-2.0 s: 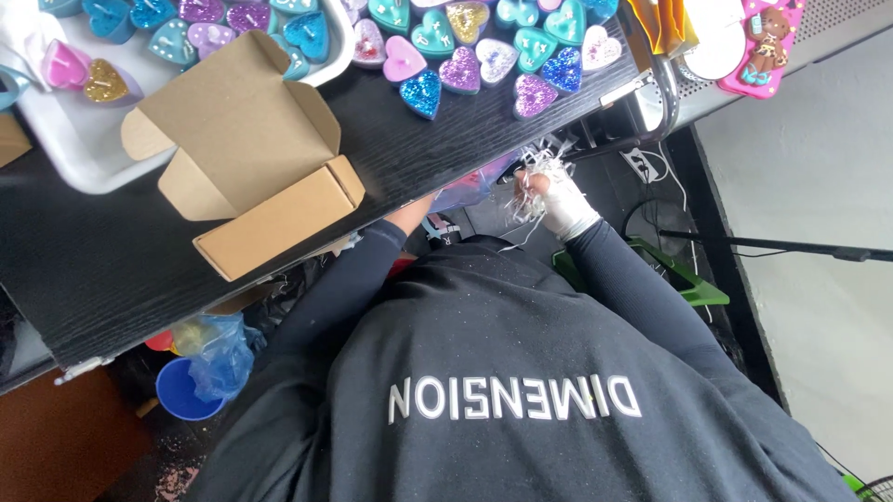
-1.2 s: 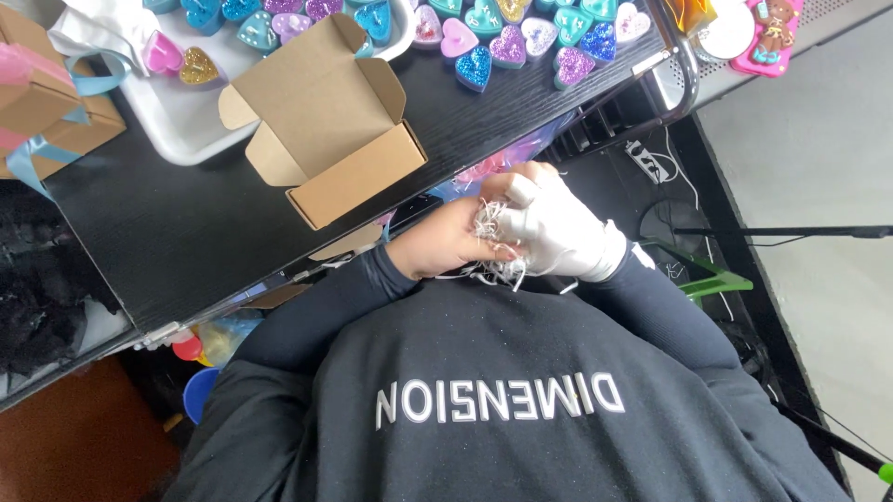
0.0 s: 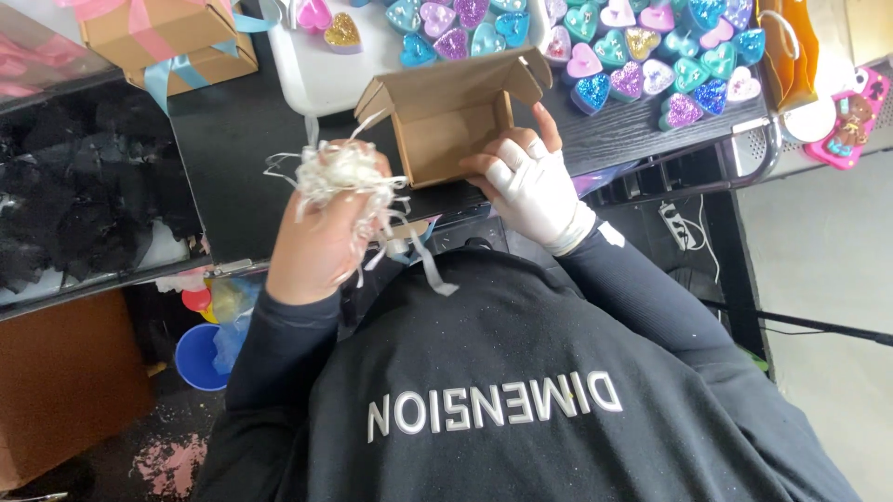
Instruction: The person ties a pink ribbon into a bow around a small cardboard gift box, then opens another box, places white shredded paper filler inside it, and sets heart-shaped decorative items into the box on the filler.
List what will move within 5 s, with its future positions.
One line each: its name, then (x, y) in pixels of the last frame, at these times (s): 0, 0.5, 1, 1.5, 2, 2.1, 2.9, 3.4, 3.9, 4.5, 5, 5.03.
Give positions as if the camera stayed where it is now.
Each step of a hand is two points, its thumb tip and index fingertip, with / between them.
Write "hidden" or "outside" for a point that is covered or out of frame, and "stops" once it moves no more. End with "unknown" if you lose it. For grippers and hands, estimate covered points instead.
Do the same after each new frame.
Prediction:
small open cardboard box: (449, 128) (451, 108) (451, 108) (451, 108) (451, 108) (451, 108) (451, 108) (451, 108) (447, 122) stops
white shredded paper filler: (342, 181) (420, 166) (450, 190) (443, 200) (419, 177) (421, 163) (454, 147) (455, 136) (442, 135) stops
left hand: (360, 190)/(368, 155) (427, 178)/(430, 140) (463, 199)/(459, 160) (473, 213)/(450, 149) (451, 179)/(445, 164) (436, 162)/(429, 144) (451, 179)/(455, 146) (434, 142)/(444, 129) (419, 177)/(430, 157) (447, 201)/(420, 172) (452, 197)/(430, 163) (450, 197)/(428, 164)
right hand: (476, 183)/(465, 165) (469, 247)/(486, 158) (450, 233)/(439, 210) (458, 199)/(471, 179) (469, 192)/(454, 181) (465, 213)/(458, 171) (476, 161)/(488, 144) (466, 179)/(473, 139) (466, 195)/(467, 158) (470, 203)/(463, 143) (475, 188)/(470, 157) (476, 190)/(467, 155)

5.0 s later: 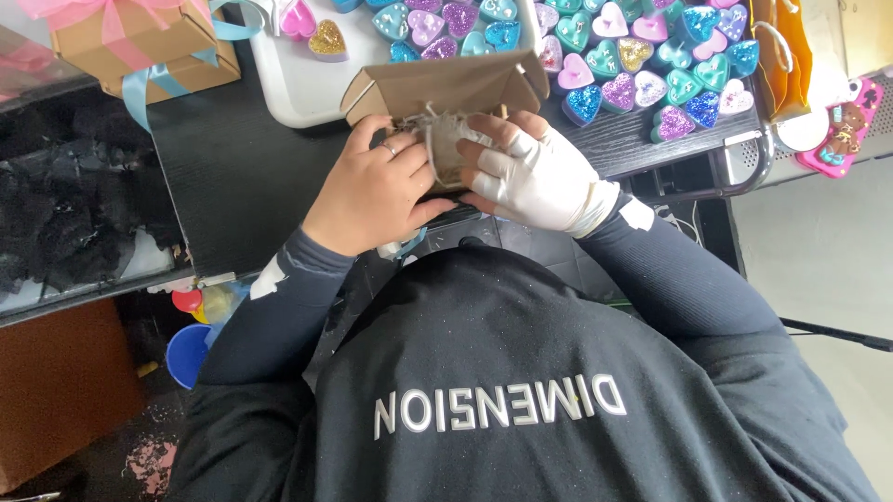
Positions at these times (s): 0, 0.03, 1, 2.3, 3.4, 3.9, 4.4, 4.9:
small open cardboard box: (444, 134) (445, 136) (449, 130) (440, 131) (467, 134) (461, 135) (466, 131) (474, 145)
white shredded paper filler: (444, 144) (445, 146) (442, 141) (447, 139) (463, 143) (461, 141) (466, 137) (471, 151)
left hand: (453, 207)/(431, 173) (452, 207)/(429, 173) (451, 206)/(426, 179) (447, 201)/(423, 169) (457, 197)/(453, 174) (451, 196)/(442, 172) (453, 197)/(442, 174) (451, 204)/(431, 197)
right hand: (476, 198)/(471, 167) (477, 199)/(469, 165) (479, 207)/(462, 158) (508, 181)/(528, 145) (518, 158)/(492, 146) (471, 196)/(479, 174) (478, 195)/(488, 177) (482, 200)/(506, 183)

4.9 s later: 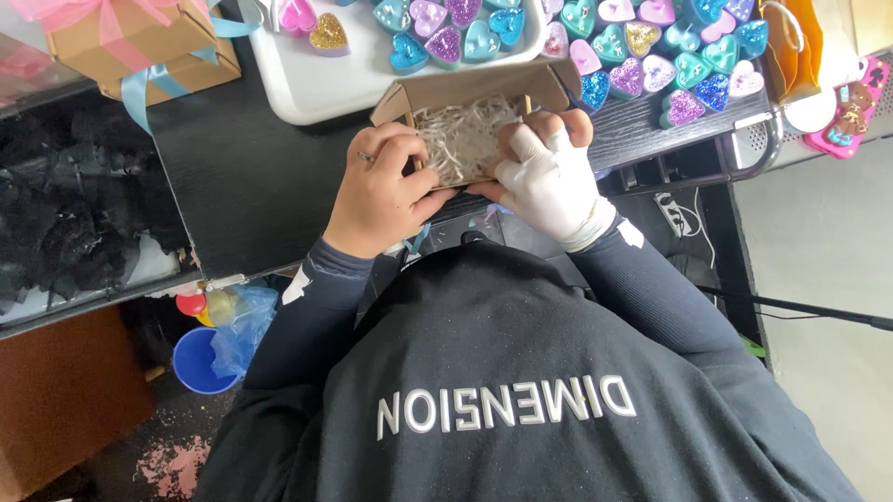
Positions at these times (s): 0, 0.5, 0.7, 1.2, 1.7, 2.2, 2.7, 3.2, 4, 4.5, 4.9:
left hand: (449, 192)/(427, 186) (449, 185)/(430, 157) (453, 186)/(458, 171) (454, 189)/(449, 161) (456, 192)/(440, 151) (460, 191)/(445, 150) (459, 191)/(450, 146) (457, 190)/(450, 146) (453, 186)/(445, 171) stops
right hand: (480, 187)/(504, 170) (490, 182)/(506, 162) (486, 192)/(510, 155) (482, 190)/(498, 143) (494, 194)/(515, 154) (544, 128)/(554, 128) (498, 169)/(527, 148) (483, 195)/(510, 152) (476, 199)/(494, 167) (483, 187)/(493, 166) (485, 199)/(511, 154)

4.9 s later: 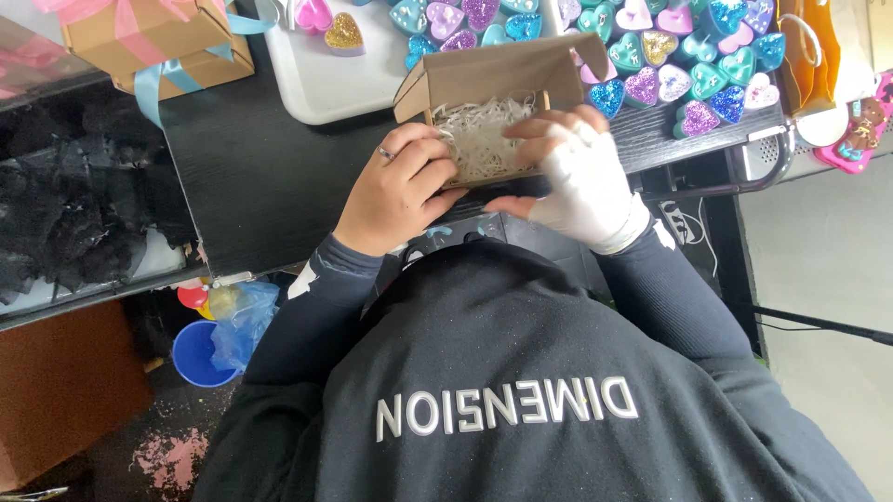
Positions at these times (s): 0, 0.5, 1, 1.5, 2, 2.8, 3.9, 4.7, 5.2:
small open cardboard box: (488, 125) (490, 129) (486, 125) (471, 127) (434, 161) (429, 166) (395, 155) (403, 159) (401, 160)
white shredded paper filler: (484, 137) (481, 129) (479, 130) (464, 137) (428, 170) (421, 170) (350, 176) stops
black organza pouch: hidden hidden hidden hidden hidden hidden (74, 240) (65, 226) outside
left hand: (459, 194)/(451, 175) (460, 197)/(450, 158) (457, 190)/(457, 162) (459, 201)/(463, 173) (422, 229)/(416, 207) (424, 228)/(407, 202) (87, 261)/(58, 251) (67, 234)/(48, 230) outside
right hand: (493, 204)/(521, 160) (458, 217)/(467, 143) (486, 189)/(519, 116) (482, 197)/(505, 126) (460, 220)/(458, 191) (443, 227)/(439, 186) (441, 200)/(460, 161) (449, 204)/(468, 163) (451, 205)/(472, 170)

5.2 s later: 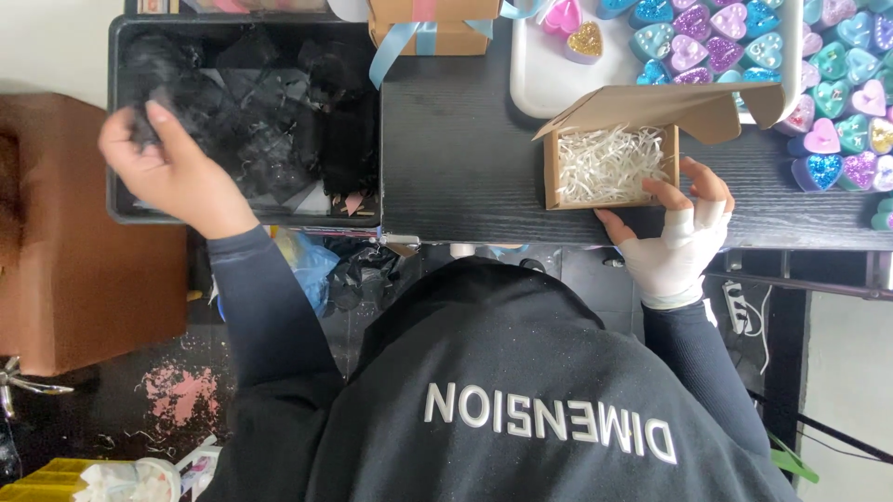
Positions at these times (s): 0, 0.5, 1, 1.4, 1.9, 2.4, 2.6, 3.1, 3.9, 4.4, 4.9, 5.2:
small open cardboard box: (611, 156) (623, 140) (623, 140) (623, 140) (623, 140) (623, 140) (586, 143) (482, 128) (451, 132) stops
white shredded paper filler: (610, 165) (610, 165) (610, 165) (610, 165) (610, 165) (610, 165) (579, 153) (479, 135) (453, 141) stops
black organza pouch: (160, 98) (447, 179) (595, 211) (646, 240) (654, 243) (656, 221) (675, 206) (644, 206) (623, 230) (610, 239) (579, 212) (582, 215)
left hand: (158, 111)/(143, 108) (424, 173)/(401, 169) (546, 194)/(535, 185) (628, 238)/(638, 196) (652, 243)/(639, 224) (635, 234)/(626, 200) (599, 219)/(600, 195) (502, 187)/(499, 179) (620, 228)/(632, 206) (610, 228)/(614, 220) (566, 199)/(567, 195) (569, 199)/(572, 197)
right hand: (604, 213)/(654, 186) (603, 244)/(622, 225) (674, 212)/(664, 209) (680, 248)/(667, 244) (712, 225)/(702, 203) (661, 251)/(689, 242) (682, 237)/(703, 237) (651, 236)/(669, 232) (613, 260)/(636, 226) (609, 267)/(634, 227) (636, 98)/(618, 73) (606, 81)/(574, 40)

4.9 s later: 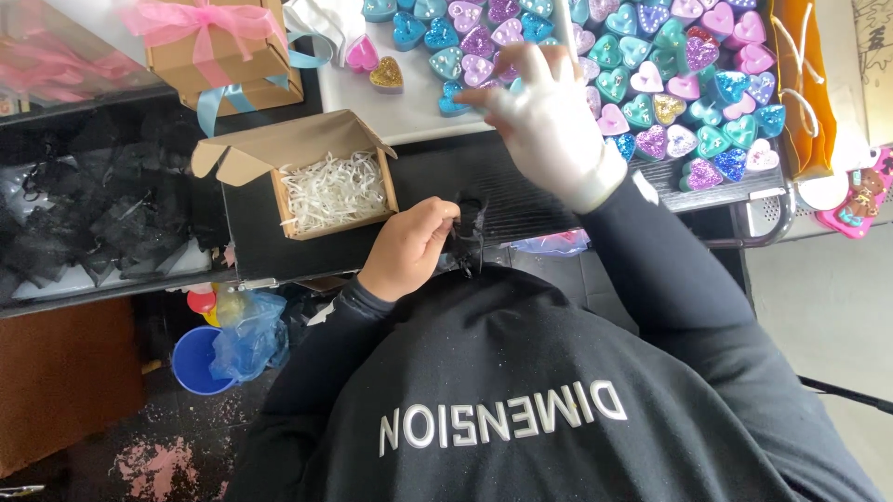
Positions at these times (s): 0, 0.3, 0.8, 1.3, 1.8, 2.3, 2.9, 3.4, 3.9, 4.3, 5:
blue glitter heart candle: (452, 99) (452, 99) (435, 92) (519, 187) (509, 182) stops
pale teal glitter heart candle: (445, 63) (445, 63) (445, 63) (445, 63) (445, 63) (444, 65) (477, 162) (476, 175) stops
left hand: (452, 221)/(452, 217) (455, 221)/(457, 218) (458, 223)/(459, 218) (461, 225)/(461, 221) (452, 220)/(452, 216) (451, 221)/(452, 214) (453, 236)/(450, 230) (453, 236)/(452, 231) (464, 233)/(467, 227) (503, 271)/(480, 188) (486, 265)/(476, 206)
right hand: (492, 121)/(465, 103) (477, 106)/(437, 76) (453, 121)/(452, 72) (520, 220)/(529, 169) (451, 51)/(461, 35) (448, 56)/(453, 45) (482, 157)/(487, 148) (480, 185)/(477, 170) (496, 271)/(495, 231) (494, 265)/(500, 244) (493, 259)/(483, 249)

